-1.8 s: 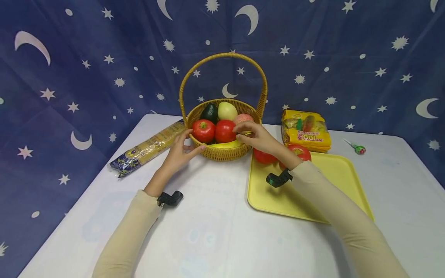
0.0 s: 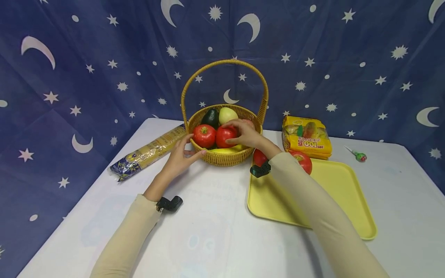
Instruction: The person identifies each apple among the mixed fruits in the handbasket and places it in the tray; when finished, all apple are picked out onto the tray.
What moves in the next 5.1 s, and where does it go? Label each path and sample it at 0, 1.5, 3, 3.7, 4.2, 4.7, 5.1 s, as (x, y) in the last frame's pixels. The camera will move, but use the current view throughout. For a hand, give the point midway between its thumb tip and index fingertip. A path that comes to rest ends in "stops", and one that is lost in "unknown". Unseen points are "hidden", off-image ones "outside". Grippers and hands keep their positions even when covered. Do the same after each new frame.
red apple: (226, 137) (226, 136) (225, 136) (227, 136) (230, 136) (233, 136) (237, 136)
right hand: (223, 135) (221, 136) (224, 133) (226, 133) (230, 132) (235, 131) (239, 131)

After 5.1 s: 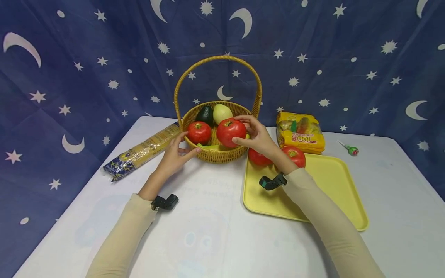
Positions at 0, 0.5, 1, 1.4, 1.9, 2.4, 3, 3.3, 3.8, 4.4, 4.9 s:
red apple: (232, 133) (237, 134) (241, 138) (246, 140) (252, 145) (257, 149) (261, 157) (263, 161) (267, 169) (265, 176) (265, 178)
right hand: (233, 128) (239, 130) (244, 134) (249, 137) (255, 140) (261, 144) (265, 153) (267, 158) (270, 165) (267, 172) (268, 174)

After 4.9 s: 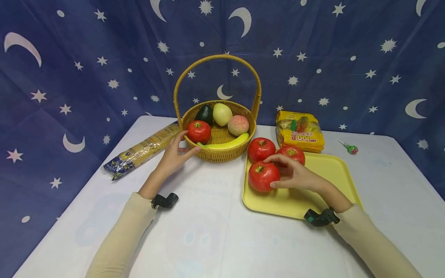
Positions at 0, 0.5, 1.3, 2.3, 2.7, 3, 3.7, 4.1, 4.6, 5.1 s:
right hand: (267, 173) (268, 175) (268, 175) (269, 172) (272, 169) (274, 167) (263, 160) (255, 155) (245, 151) (234, 148)

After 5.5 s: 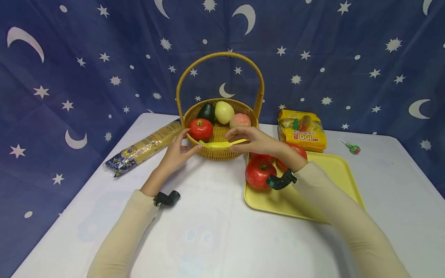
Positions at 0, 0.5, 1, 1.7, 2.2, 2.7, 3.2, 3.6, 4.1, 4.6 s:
right hand: (228, 144) (220, 137) (218, 131) (214, 130) (213, 127) (210, 128) (205, 132) (206, 135) (205, 130) (204, 127)

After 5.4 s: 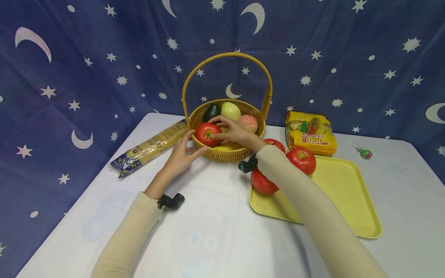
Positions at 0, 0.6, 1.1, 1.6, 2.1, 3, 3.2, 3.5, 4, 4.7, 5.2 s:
red apple: (209, 134) (209, 134) (209, 133) (210, 133) (210, 132) (214, 133) (214, 133) (216, 133) (221, 134) (228, 134) (234, 133)
right hand: (210, 130) (208, 129) (211, 127) (212, 126) (213, 124) (218, 125) (219, 125) (221, 125) (225, 125) (232, 125) (241, 126)

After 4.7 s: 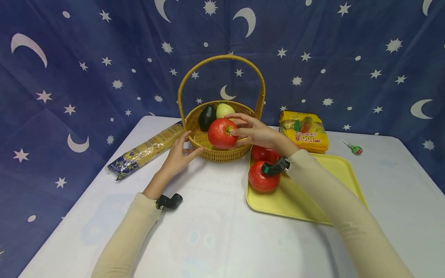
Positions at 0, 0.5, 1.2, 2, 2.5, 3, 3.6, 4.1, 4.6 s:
red apple: (223, 134) (229, 133) (244, 134) (256, 137) (266, 141) (277, 146) (295, 150) (303, 157) (307, 166)
right hand: (228, 125) (236, 126) (250, 126) (262, 129) (272, 133) (285, 136) (303, 141) (312, 148) (315, 158)

